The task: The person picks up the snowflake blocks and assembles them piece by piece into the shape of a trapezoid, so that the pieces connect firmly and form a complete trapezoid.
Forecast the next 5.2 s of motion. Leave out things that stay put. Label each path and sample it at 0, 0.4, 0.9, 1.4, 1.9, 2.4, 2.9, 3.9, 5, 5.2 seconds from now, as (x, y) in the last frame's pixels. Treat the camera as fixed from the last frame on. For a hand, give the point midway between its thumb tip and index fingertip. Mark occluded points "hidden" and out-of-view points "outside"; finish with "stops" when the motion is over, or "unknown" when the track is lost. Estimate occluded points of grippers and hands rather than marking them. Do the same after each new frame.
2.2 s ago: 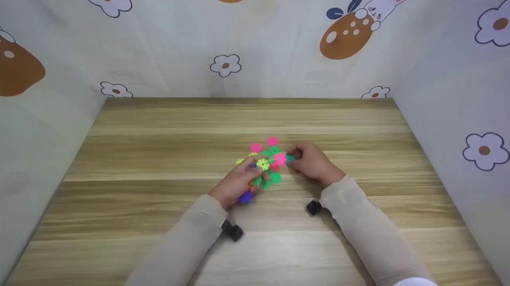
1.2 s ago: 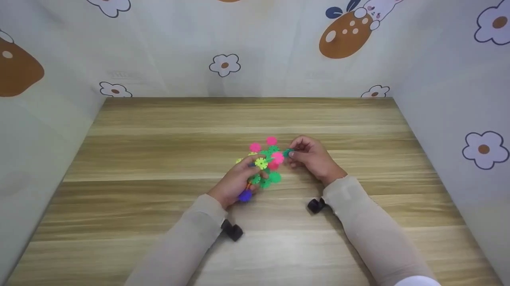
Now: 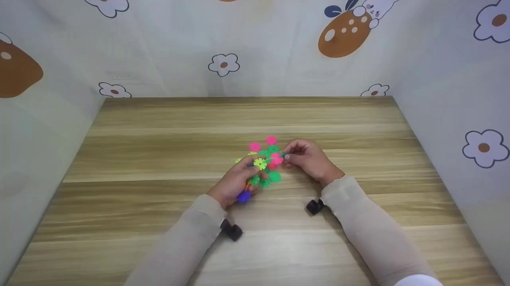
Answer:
green snowflake block: (275, 176) (275, 176) (275, 176) (277, 180) (284, 161) (288, 151) (287, 155) hidden (291, 153) (291, 154)
right hand: (281, 158) (283, 159) (273, 179) (276, 182) (282, 161) (286, 150) (284, 153) (277, 150) stops

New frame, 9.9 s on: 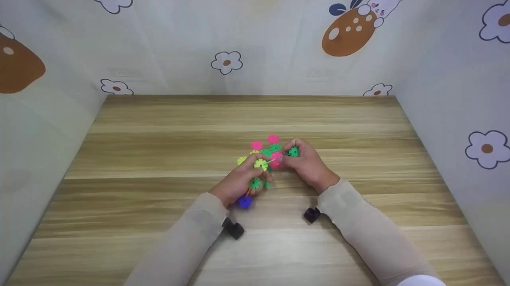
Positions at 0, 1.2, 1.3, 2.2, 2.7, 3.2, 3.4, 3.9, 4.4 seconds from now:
multicolored snowflake block chain: (261, 165) (259, 164) (259, 164) (262, 167) (259, 171) (256, 179) (255, 180) (253, 181) (252, 185)
teal snowflake block: hidden (284, 153) (284, 152) hidden hidden (275, 162) (274, 163) hidden hidden
green snowflake block: (293, 152) (292, 150) (292, 150) (293, 153) (287, 154) (282, 153) (278, 153) (277, 154) (274, 158)

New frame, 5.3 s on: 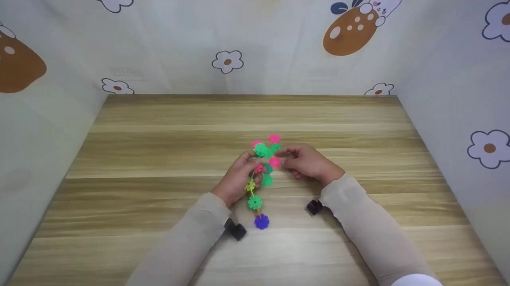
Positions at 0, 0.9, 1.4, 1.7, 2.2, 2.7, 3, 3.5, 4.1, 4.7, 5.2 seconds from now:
green snowflake block: (261, 149) (261, 152) (264, 154) (264, 154) (263, 154) (265, 155) (266, 156) (252, 149) (249, 149) (252, 152) (254, 153)
pink snowflake block: (275, 163) (275, 163) (272, 163) (271, 163) (270, 163) (269, 164) (270, 165) (259, 159) (256, 160) (259, 160) (262, 161)
green snowflake block: (267, 181) (267, 181) (267, 181) (267, 181) (267, 181) (267, 181) (267, 181) (267, 181) (271, 185) (270, 169) (267, 169)
left hand: (258, 160) (256, 152) (261, 155) (261, 156) (261, 156) (263, 157) (264, 158) (252, 151) (251, 153) (257, 159) (258, 161)
right hand: (275, 161) (271, 165) (270, 165) (270, 165) (265, 167) (266, 161) (266, 163) (269, 167) (268, 188) (269, 172) (267, 170)

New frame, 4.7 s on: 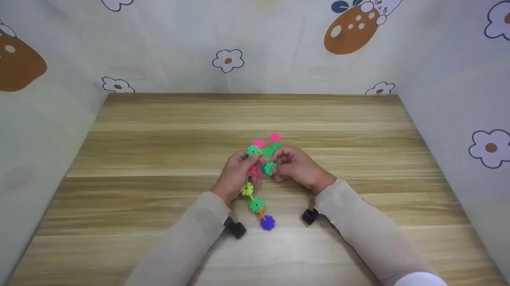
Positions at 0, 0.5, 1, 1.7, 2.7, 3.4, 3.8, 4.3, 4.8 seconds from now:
green snowflake block: (270, 168) (267, 168) (268, 169) (268, 168) (268, 168) (269, 168) (268, 167) (267, 165) (263, 162)
right hand: (269, 171) (267, 169) (268, 170) (268, 169) (269, 168) (269, 169) (268, 168) (268, 164) (277, 157)

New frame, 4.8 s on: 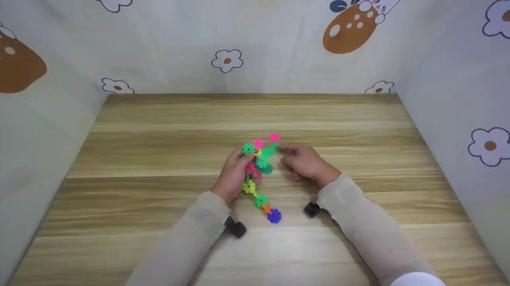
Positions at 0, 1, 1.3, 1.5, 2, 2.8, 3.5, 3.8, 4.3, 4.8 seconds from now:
green snowflake block: (249, 149) (249, 150) (248, 150) (248, 150) (246, 150) (243, 151) (245, 152) (241, 150) stops
green snowflake block: (275, 147) (280, 165) (273, 167) (271, 168) (270, 168) (269, 167) (267, 170) (266, 169) stops
right hand: (276, 156) (281, 168) (278, 170) (274, 171) (273, 169) (268, 170) (267, 172) (268, 169) (268, 169) (273, 174)

